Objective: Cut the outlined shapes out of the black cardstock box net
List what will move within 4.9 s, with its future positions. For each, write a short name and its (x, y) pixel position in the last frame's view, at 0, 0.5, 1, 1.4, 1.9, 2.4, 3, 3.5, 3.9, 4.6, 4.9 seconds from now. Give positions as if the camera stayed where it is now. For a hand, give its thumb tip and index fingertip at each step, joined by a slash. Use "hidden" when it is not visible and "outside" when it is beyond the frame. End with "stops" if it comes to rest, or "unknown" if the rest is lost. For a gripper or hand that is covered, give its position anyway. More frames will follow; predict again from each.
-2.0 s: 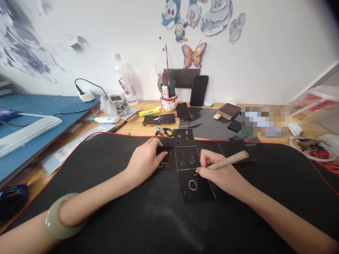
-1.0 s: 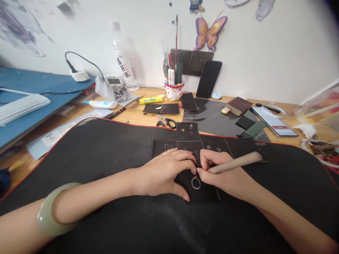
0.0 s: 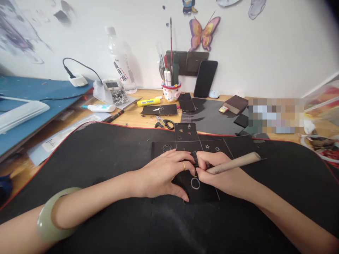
black cardstock box net: (191, 149) (191, 149) (191, 149) (191, 149) (191, 149) (191, 149) (191, 149) (191, 149) (193, 152) (212, 124) (207, 119)
gray pen-style craft knife: (230, 165) (231, 166) (235, 171) (236, 172) (237, 172) (235, 171) (241, 162) (242, 159) (250, 161) (253, 178) (273, 181)
small black cardstock circle cutout: (195, 183) (195, 183) (195, 183) (195, 183) (195, 183) (195, 183) (195, 183) (195, 183) (203, 170) (220, 140) (225, 137)
left hand: (190, 202)/(196, 178) (189, 202)/(195, 178) (190, 202)/(195, 178) (190, 202)/(194, 177) (190, 201)/(194, 178) (191, 200)/(195, 177) (191, 199)/(194, 178) (201, 193)/(199, 181) (202, 195)/(199, 189) (224, 141)/(215, 143) (232, 138)/(220, 141)
right hand: (201, 170)/(211, 173) (201, 171)/(210, 174) (204, 171)/(212, 174) (205, 172)/(214, 176) (206, 172)/(216, 176) (206, 172)/(217, 177) (211, 167)/(224, 172) (216, 162)/(227, 167) (221, 155)/(227, 165) (230, 156)/(228, 142) (240, 145)/(231, 136)

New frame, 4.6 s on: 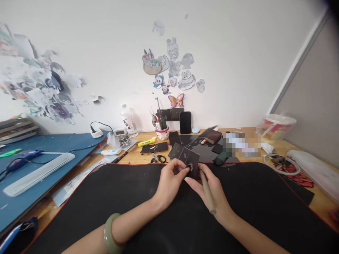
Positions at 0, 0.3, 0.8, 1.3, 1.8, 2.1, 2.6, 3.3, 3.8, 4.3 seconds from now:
black cardstock box net: (186, 156) (183, 153) (183, 155) (180, 156) (189, 154) (193, 161) (186, 165) (175, 151) (178, 163) (206, 219)
gray pen-style craft knife: (207, 190) (219, 190) (218, 191) (225, 185) (241, 169) (247, 167) (238, 167) (226, 165) (231, 164) (202, 166)
small black cardstock circle cutout: (190, 167) (193, 164) (192, 164) (175, 144) hidden hidden hidden hidden hidden (146, 158)
left hand: (189, 167)/(185, 169) (192, 165)/(188, 168) (191, 165)/(187, 167) (172, 145)/(169, 143) (151, 137)/(149, 134) (171, 149)/(175, 149) (174, 158)/(172, 154) (164, 151)/(158, 155) (173, 179)/(181, 177) outside
right hand: (191, 176)/(192, 167) (196, 169)/(194, 163) (192, 170)/(192, 166) (195, 166)/(196, 160) (210, 157)/(208, 152) (214, 154)/(212, 149) (209, 159)/(208, 155) (206, 157)/(201, 156) (207, 156)/(204, 151) (191, 175)/(188, 170)

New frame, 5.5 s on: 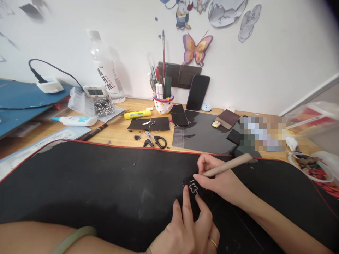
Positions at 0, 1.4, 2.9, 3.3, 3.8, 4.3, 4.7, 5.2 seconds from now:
gray pen-style craft knife: (224, 167) (217, 163) (229, 172) (229, 171) (229, 170) (231, 173) (234, 174) (236, 177)
left hand: (212, 232)/(205, 214) (216, 241)/(207, 213) (214, 237)/(207, 213) (212, 238)/(206, 211) (213, 240)/(206, 212) (212, 237)/(205, 212) (211, 235)/(205, 214) (206, 233)/(204, 213)
right hand: (195, 175)/(203, 173) (193, 166)/(201, 173) (191, 178)/(204, 181) (192, 178)/(204, 180) (192, 176)/(205, 180) (195, 176)/(206, 180) (196, 175)/(207, 181) (199, 176)/(209, 181)

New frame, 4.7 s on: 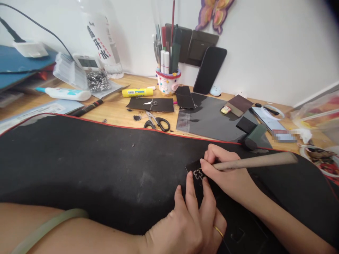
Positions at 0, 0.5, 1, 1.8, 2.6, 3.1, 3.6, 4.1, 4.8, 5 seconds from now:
black cardstock box net: (236, 223) (236, 223) (236, 223) (236, 223) (236, 223) (249, 234) (239, 189) (225, 182) stops
gray pen-style craft knife: (250, 162) (252, 165) (245, 154) (255, 163) (260, 149) (295, 150) (256, 168) (242, 179) (243, 182) (246, 183)
left hand: (215, 222)/(209, 201) (211, 221)/(209, 200) (216, 224)/(209, 202) (214, 223)/(210, 202) (205, 194)/(197, 198) (214, 163)/(209, 158) (186, 174)/(177, 171) (183, 175)/(173, 170) stops
right hand: (203, 161)/(216, 167) (205, 162)/(217, 168) (201, 160)/(213, 166) (205, 163)/(219, 168) (213, 151)/(230, 159) (251, 135)/(268, 153) (204, 175)/(218, 177) (195, 178)/(209, 185) stops

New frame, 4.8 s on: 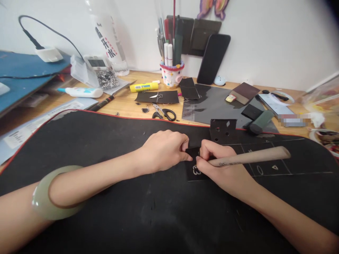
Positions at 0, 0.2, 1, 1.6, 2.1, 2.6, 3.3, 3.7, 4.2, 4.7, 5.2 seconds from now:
black cardstock box net: (229, 161) (229, 161) (229, 161) (238, 180) (241, 183) stops
gray pen-style craft knife: (245, 158) (249, 158) (251, 159) (239, 152) (246, 146) (239, 144) (252, 145) (249, 148) (250, 151) (247, 137) (245, 144)
left hand: (190, 157)/(180, 153) (192, 158)/(181, 154) (192, 157)/(180, 154) (196, 155)/(185, 152) (195, 163)/(193, 158) (202, 198)/(207, 183) (203, 195)/(203, 176) (198, 193)/(201, 175) (200, 199)/(202, 177) (197, 193)/(201, 182) (190, 181)/(187, 184)
right hand: (200, 160)/(212, 163) (201, 160)/(214, 164) (205, 162)/(217, 164) (203, 168)/(215, 167) (202, 160)/(213, 158) (204, 159)/(216, 159) (204, 158)/(219, 157) (205, 156)/(220, 156) (208, 155)/(221, 156) (206, 155)/(218, 156) (208, 158)/(221, 160)

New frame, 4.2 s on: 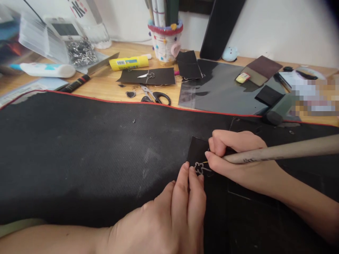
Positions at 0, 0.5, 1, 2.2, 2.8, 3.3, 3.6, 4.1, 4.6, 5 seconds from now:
black cardstock box net: (253, 192) (253, 195) (253, 193) (233, 136) (233, 136) (233, 136) (233, 136) (233, 136) (236, 137) (240, 139)
gray pen-style craft knife: (275, 152) (276, 132) (272, 143) (306, 165) (291, 156) (291, 175) (289, 174) (288, 171) (297, 159) (284, 167)
left hand: (197, 218)/(202, 184) (193, 209)/(200, 190) (185, 191)/(182, 192) (187, 183)/(200, 176) (191, 183)/(200, 176) (189, 181)/(201, 175) (188, 180)/(200, 174) (188, 185)/(200, 176) (195, 151)/(199, 137) (199, 148)/(191, 142)
right hand: (210, 153)/(230, 156) (209, 154)/(226, 157) (211, 159)/(229, 164) (215, 159)/(232, 165) (217, 157)/(233, 168) (220, 160)/(236, 173) (220, 160)/(236, 173) (221, 160)/(237, 172) (216, 161)/(234, 171) (217, 165)/(236, 175)

